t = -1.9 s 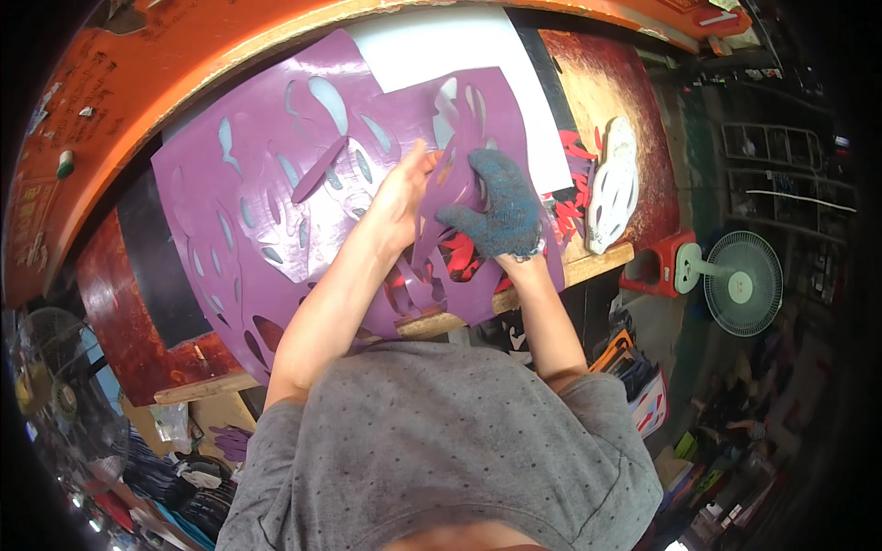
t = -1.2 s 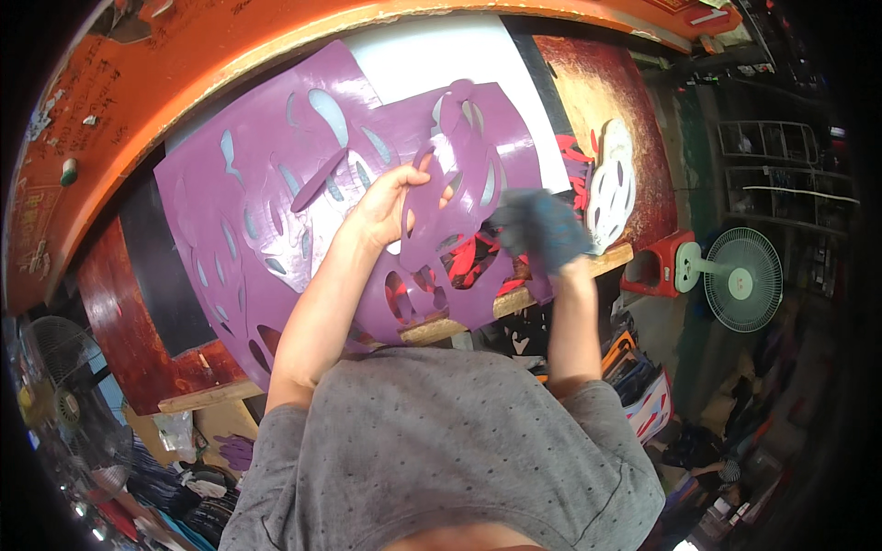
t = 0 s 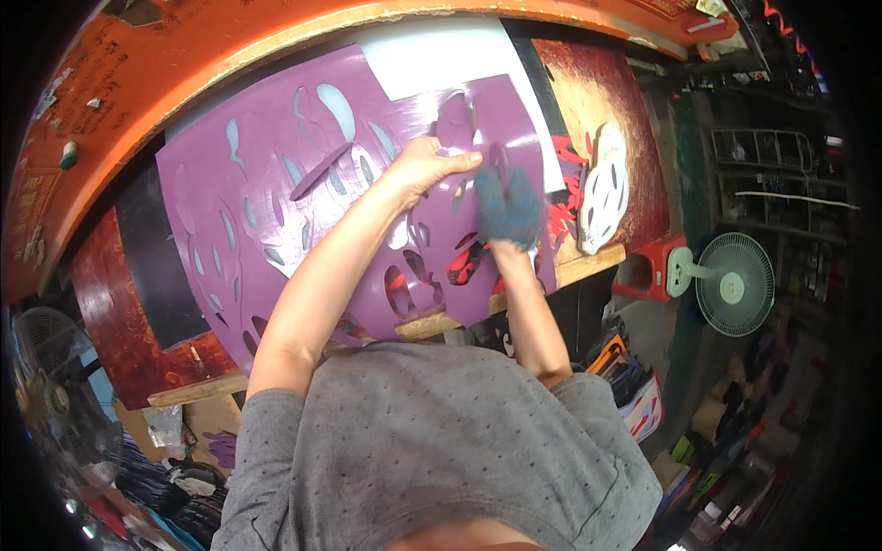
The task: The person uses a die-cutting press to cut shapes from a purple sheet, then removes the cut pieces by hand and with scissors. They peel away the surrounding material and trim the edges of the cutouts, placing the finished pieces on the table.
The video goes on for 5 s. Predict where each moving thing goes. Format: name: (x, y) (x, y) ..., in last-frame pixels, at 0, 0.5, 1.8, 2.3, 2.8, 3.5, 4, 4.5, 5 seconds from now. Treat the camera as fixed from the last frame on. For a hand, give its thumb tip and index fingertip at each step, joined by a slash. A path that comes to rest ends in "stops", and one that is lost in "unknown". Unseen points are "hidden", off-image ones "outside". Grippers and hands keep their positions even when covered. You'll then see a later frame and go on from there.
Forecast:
purple slotted cutout: (455, 179) (474, 174) (467, 161) (456, 166) (460, 182) (457, 176) (464, 157) (457, 162) (465, 169)
left hand: (478, 160)/(469, 162) (467, 143)/(471, 152) (460, 216)/(459, 215) (456, 221)/(455, 217) (461, 224)/(466, 218) (446, 225)/(454, 212) (469, 167)/(472, 162) (461, 150)/(468, 143) (475, 149)/(480, 144)
right hand: (484, 180)/(488, 170) (560, 178)/(588, 167) (521, 114)/(524, 107) (511, 122)/(511, 116) (475, 226)/(485, 194) (491, 174)/(493, 169) (509, 177)/(507, 169) (497, 146)/(492, 128) (468, 145)/(465, 129)

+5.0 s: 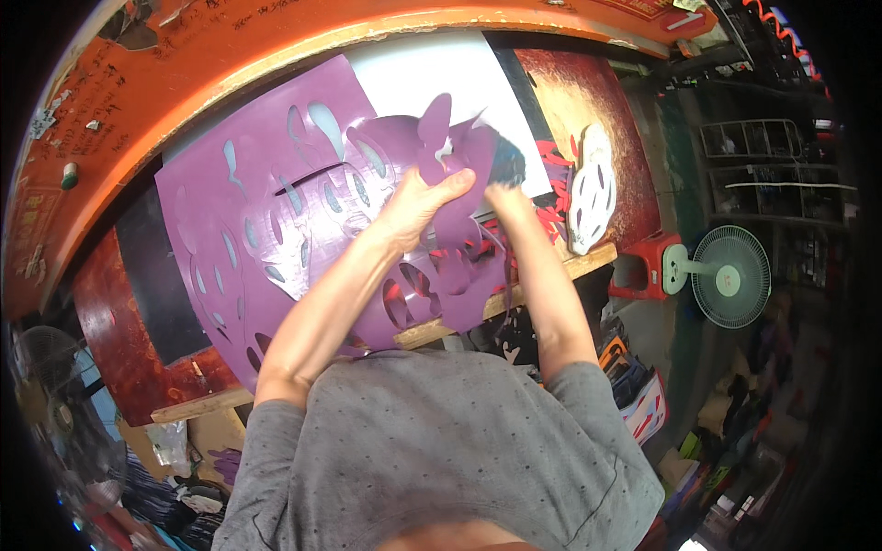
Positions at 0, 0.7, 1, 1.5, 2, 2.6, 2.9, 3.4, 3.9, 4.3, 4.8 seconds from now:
left hand: (464, 167)/(468, 160) (445, 160)/(453, 156) (439, 168)/(445, 163) (448, 169)/(448, 161) (470, 165)/(472, 171) (471, 167)/(461, 173) (472, 174)/(462, 182) (472, 167)/(457, 177) (462, 170)/(444, 173) (461, 173)/(448, 177) (458, 150)/(460, 164)
right hand: (457, 160)/(454, 144) (484, 181)/(483, 179) (471, 167)/(482, 139) (462, 195)/(463, 187) (471, 196)/(468, 180) (458, 239)/(459, 234) (472, 210)/(474, 197) (448, 249)/(451, 244) (453, 227)/(449, 209) (432, 269)/(437, 262) (472, 276)/(480, 257)

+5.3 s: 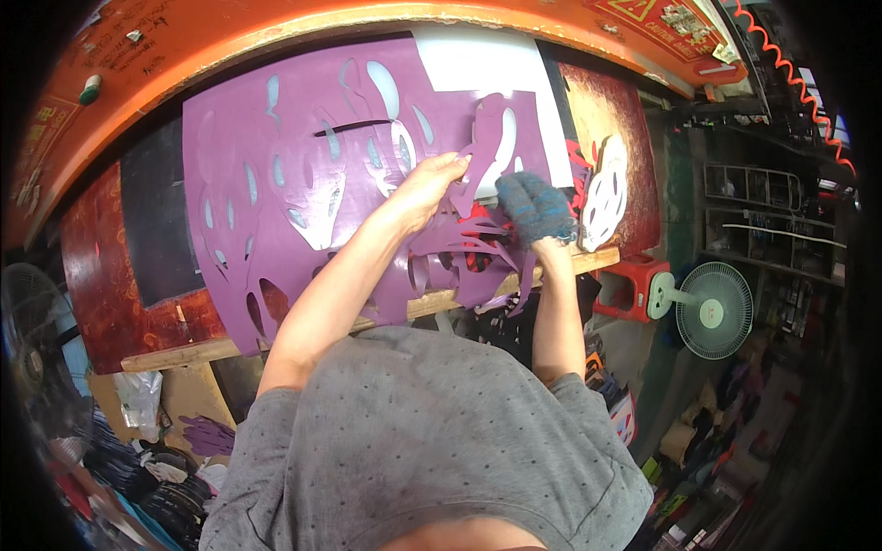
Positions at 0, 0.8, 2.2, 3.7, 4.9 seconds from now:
large purple die-cut sheet: (369, 189) (372, 190) (363, 184) (378, 157) (358, 104)
purple slotted cutout: (480, 154) (493, 142) (496, 113) (128, 376) (242, 482)
left hand: (467, 157)/(475, 163) (480, 162)/(476, 174) (492, 117)/(491, 123) (158, 298)/(158, 272) (267, 471)/(268, 469)
right hand: (507, 188)/(505, 183) (490, 160)/(500, 164) (503, 113)/(497, 121) (505, 106)/(516, 94) (366, 84)/(384, 75)

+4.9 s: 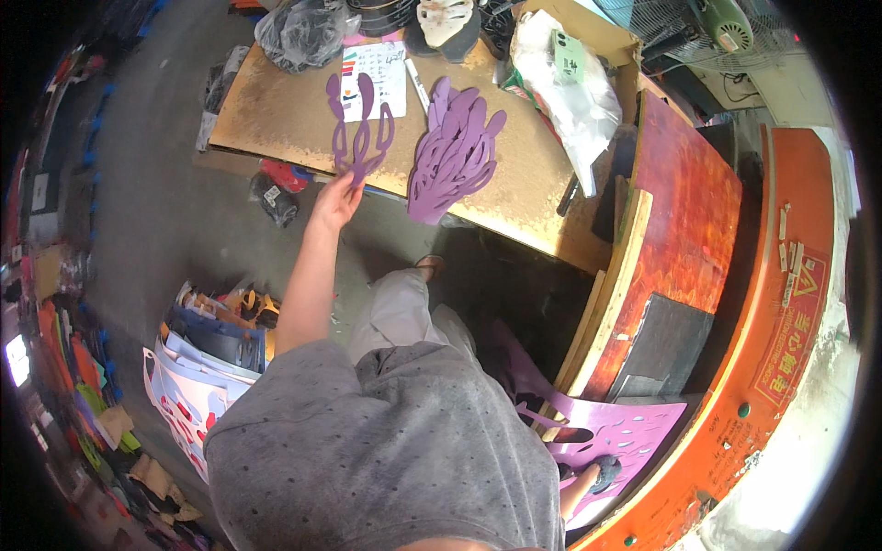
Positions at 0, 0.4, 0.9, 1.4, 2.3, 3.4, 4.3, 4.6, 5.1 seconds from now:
large purple die-cut sheet: (606, 441) (578, 451) (584, 451) (580, 457) (585, 477) (579, 468) (564, 430) (582, 469) (564, 430)
purple slotted cutout: (361, 135) (371, 141) (384, 156) stops
purple slotted cutout: (575, 472) (575, 472) (575, 472) (575, 472) (570, 486) (562, 488) (578, 476) (569, 482) (556, 482)
left hand: (350, 172)/(348, 169) (362, 191)/(358, 184) (562, 457)/(562, 454) (544, 464)/(546, 459) (585, 498)/(573, 491) (577, 499)/(576, 492) (569, 477)/(559, 478) (549, 487)/(552, 482) (536, 475)/(542, 472)
right hand: (614, 458)/(611, 462) (606, 464)/(604, 465) (567, 519)/(566, 513) (550, 490)/(577, 490) (541, 505)/(561, 506) (562, 508)/(561, 507) (575, 525)/(571, 521) (555, 504)/(566, 503) (583, 513)/(583, 508)

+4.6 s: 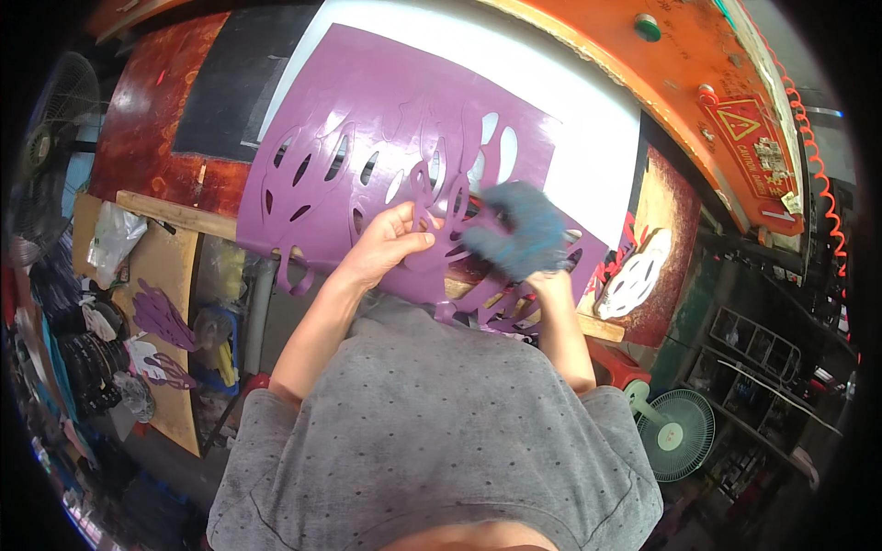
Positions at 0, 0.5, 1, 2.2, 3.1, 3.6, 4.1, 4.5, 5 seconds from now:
large purple die-cut sheet: (407, 172) (398, 180) (429, 160) (400, 173) (413, 169) (401, 165) (409, 169) (405, 164) (415, 170)
purple slotted cutout: (438, 193) (414, 228) (162, 322) (168, 369) stops
purple slotted cutout: (379, 154) (379, 154) (379, 154) (379, 154) (379, 154) (404, 178) (444, 168) (415, 190) (474, 88)
left hand: (430, 236)/(435, 225) (395, 264)/(396, 252) (151, 345)/(155, 316) (230, 284)/(234, 271) (395, 221)/(366, 172) (378, 182)/(370, 180) (421, 147)/(416, 130) (410, 196)/(415, 176) (461, 75)/(479, 54)
right hand: (471, 226)/(486, 197) (596, 130)/(589, 127) (536, 157)/(536, 147) (540, 168)/(536, 158) (422, 191)/(441, 139) (444, 159)/(450, 140) (450, 176)/(456, 154) (453, 175)/(455, 147) (488, 100)/(495, 81)

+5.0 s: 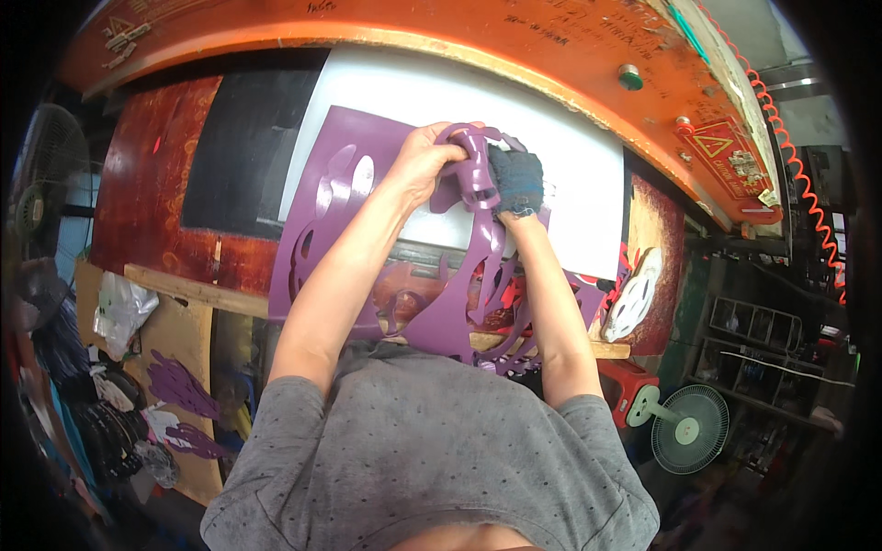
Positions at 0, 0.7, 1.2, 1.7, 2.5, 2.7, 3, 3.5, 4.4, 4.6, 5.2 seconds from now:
large purple die-cut sheet: (420, 241) (402, 213) (403, 212) (402, 210) (404, 215) (403, 214) (394, 221) (401, 215) (405, 214) (411, 215) (394, 222)
purple slotted cutout: (471, 163) (425, 191) (420, 198) (416, 202) (414, 194) (418, 179) (425, 190) (427, 196) (419, 199) (418, 202) (412, 202)
left hand: (459, 154)/(473, 127) (415, 153)/(418, 152) (405, 164)/(412, 156) (410, 166)/(415, 165) (438, 165)/(430, 169) (432, 152)/(423, 158) (429, 147)/(424, 156) (430, 148)/(425, 156) (398, 236)/(407, 239) (393, 240)/(404, 240) (385, 247)/(394, 225)
right hand: (482, 166)/(486, 146) (471, 186)/(483, 165) (478, 184)/(481, 174) (517, 236)/(508, 228) (433, 203)/(440, 194) (433, 246)/(434, 235) (473, 305)/(458, 294) (423, 228)/(451, 226) (462, 172)/(466, 163) (468, 151)/(472, 149) (486, 153)/(494, 133)

